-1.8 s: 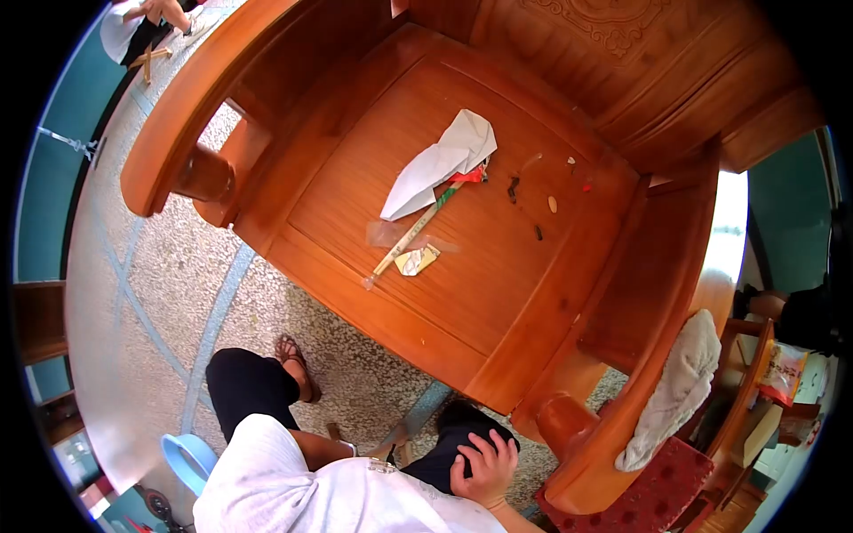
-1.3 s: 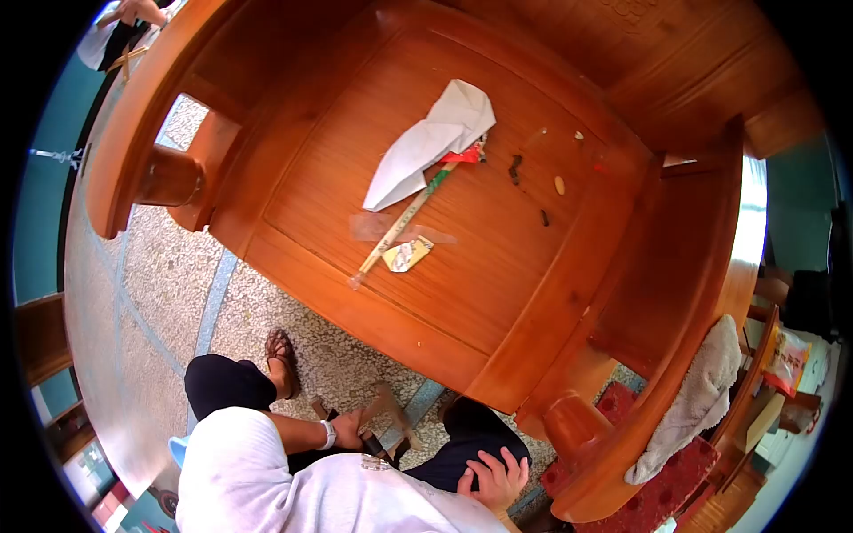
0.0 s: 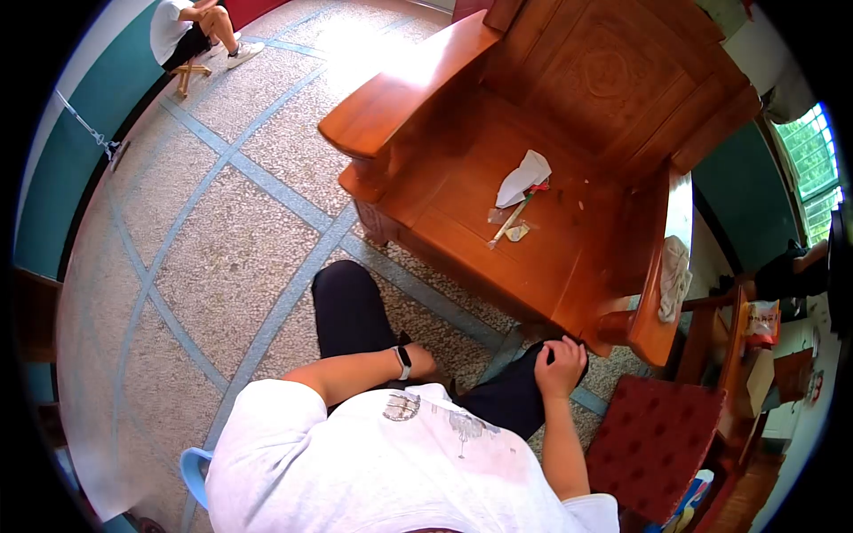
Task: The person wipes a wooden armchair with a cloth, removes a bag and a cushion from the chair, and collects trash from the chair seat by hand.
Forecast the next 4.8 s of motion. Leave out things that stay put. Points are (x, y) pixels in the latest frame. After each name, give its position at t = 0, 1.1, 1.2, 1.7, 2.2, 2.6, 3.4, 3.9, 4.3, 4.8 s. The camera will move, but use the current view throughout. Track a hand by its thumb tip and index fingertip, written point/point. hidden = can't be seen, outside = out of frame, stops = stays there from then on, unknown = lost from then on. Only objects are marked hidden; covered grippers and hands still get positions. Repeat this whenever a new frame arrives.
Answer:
grey wiping cloth: (673, 277) (673, 277) (673, 277) (673, 259) (408, 179) (443, 165) (335, 181) (401, 198) (447, 142) (482, 99)
left hand: (426, 374)/(422, 369) (383, 206)/(367, 185) (383, 211)/(368, 187) (447, 185)/(451, 180) (319, 162)/(321, 153) (345, 163)/(341, 164) (313, 179)/(316, 174) (343, 165)/(335, 161) (448, 203)/(452, 193) (475, 194)/(480, 189)
right hand: (548, 348)/(549, 345) (624, 295)/(626, 280) (666, 275)/(677, 261) (670, 249)/(679, 253) (414, 164)/(415, 165) (397, 150)/(402, 147) (333, 190)/(341, 173) (399, 202)/(403, 187) (432, 159)/(439, 142) (475, 108)/(480, 96)

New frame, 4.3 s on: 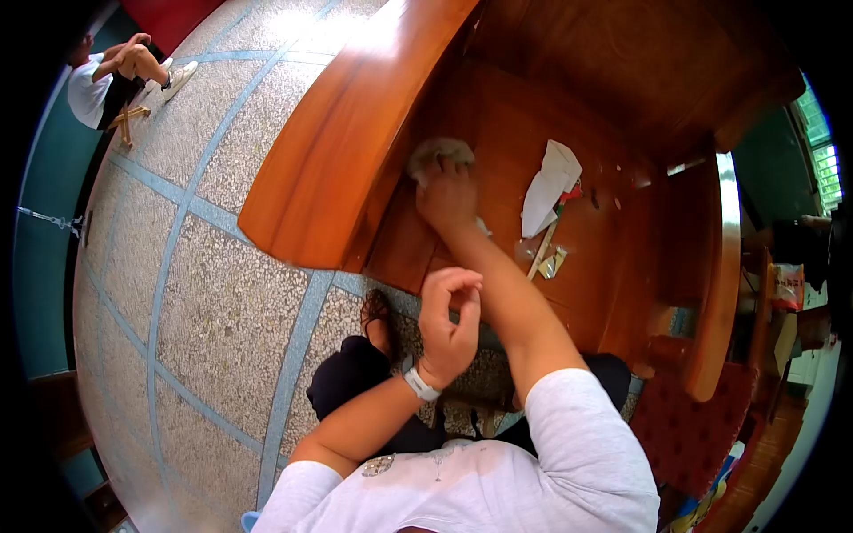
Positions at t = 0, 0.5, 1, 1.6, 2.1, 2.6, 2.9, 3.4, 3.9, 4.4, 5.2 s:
grey wiping cloth: (440, 155) (476, 71) (498, 64) (532, 76) (479, 56) (559, 122) (670, 225) (636, 292) (646, 273) stops
crumpled white paper: (550, 187) (550, 187) (550, 187) (550, 187) (550, 187) (550, 187) (550, 187) (550, 187) (550, 187) (550, 187) (504, 196)
chopsticks in clear plastic sleeve: (542, 249) (542, 249) (542, 249) (542, 249) (542, 249) (542, 249) (542, 249) (542, 249) (548, 225) (540, 236) (521, 238)
red snack wrapper: (572, 193) (572, 193) (572, 193) (572, 193) (572, 193) (572, 193) (572, 193) (572, 193) (572, 193) (561, 190) (544, 219)
left hand: (470, 293)/(474, 282) (500, 248)/(506, 239) (536, 220)/(544, 210) (526, 230)/(537, 223) (521, 228)/(530, 221) (555, 232)/(563, 227) (516, 219)/(522, 211) (536, 270)/(543, 235) (521, 255)/(524, 241) (516, 256)/(506, 253) (514, 265)/(512, 214)
right hand: (425, 187)/(429, 160) (466, 92)/(469, 73) (497, 81)/(491, 71) (524, 71)/(532, 67) (482, 68)/(480, 62) (549, 118)/(547, 111) (669, 210)/(673, 204) (639, 238)/(654, 227) (619, 176)/(627, 168) (577, 197)/(568, 184) (548, 200)/(544, 185)

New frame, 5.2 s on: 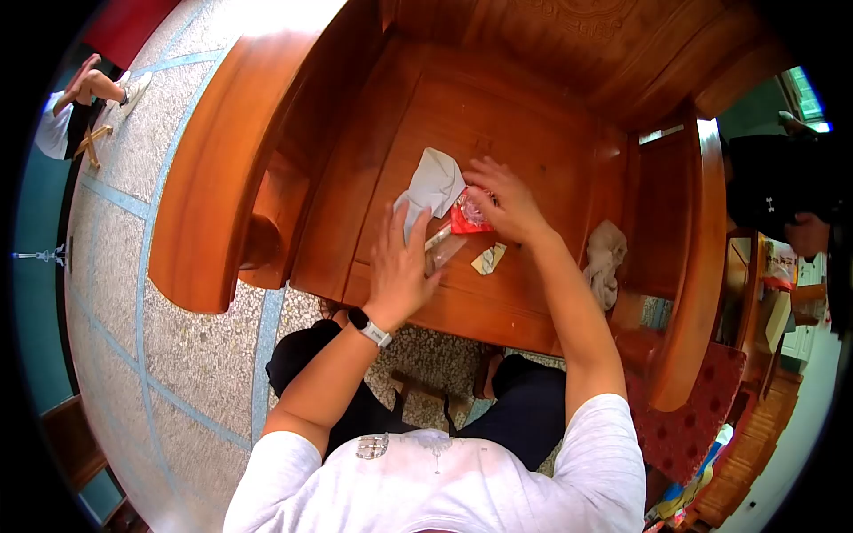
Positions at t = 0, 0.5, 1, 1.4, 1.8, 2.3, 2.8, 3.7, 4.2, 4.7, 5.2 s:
grey wiping cloth: (604, 263) (604, 263) (604, 247) (597, 158) (501, 163) (586, 255) (583, 305) (498, 252) stops
crumpled white paper: (431, 187) (438, 194) (423, 203) (430, 194) (448, 190) (430, 214) (416, 215) (406, 204) (408, 195) (404, 196) (399, 193)
chopsticks in clear plastic sleeve: (441, 239) (436, 241) (444, 224) (457, 208) (467, 214) (446, 249) (428, 258) (438, 237) (438, 229) (431, 231) (422, 232)
red snack wrapper: (469, 213) (463, 208) (455, 201) stops
left hand: (437, 269)/(424, 214) (434, 260)/(420, 214) (426, 255)/(407, 213) (428, 261)/(409, 220) (437, 237)/(419, 200) (419, 244)/(401, 207) (413, 241)/(393, 203) (423, 241)/(406, 204) (428, 236)/(415, 204) stops
right hand: (475, 190)/(473, 171) (466, 194)/(474, 174) (592, 266)/(609, 249) (582, 165)/(599, 151) (502, 174)/(513, 153) (566, 252)/(589, 246) (572, 302)/(592, 297) (557, 257)/(565, 243) (618, 264)/(616, 263) (607, 260)/(612, 248) (619, 253)/(621, 248)

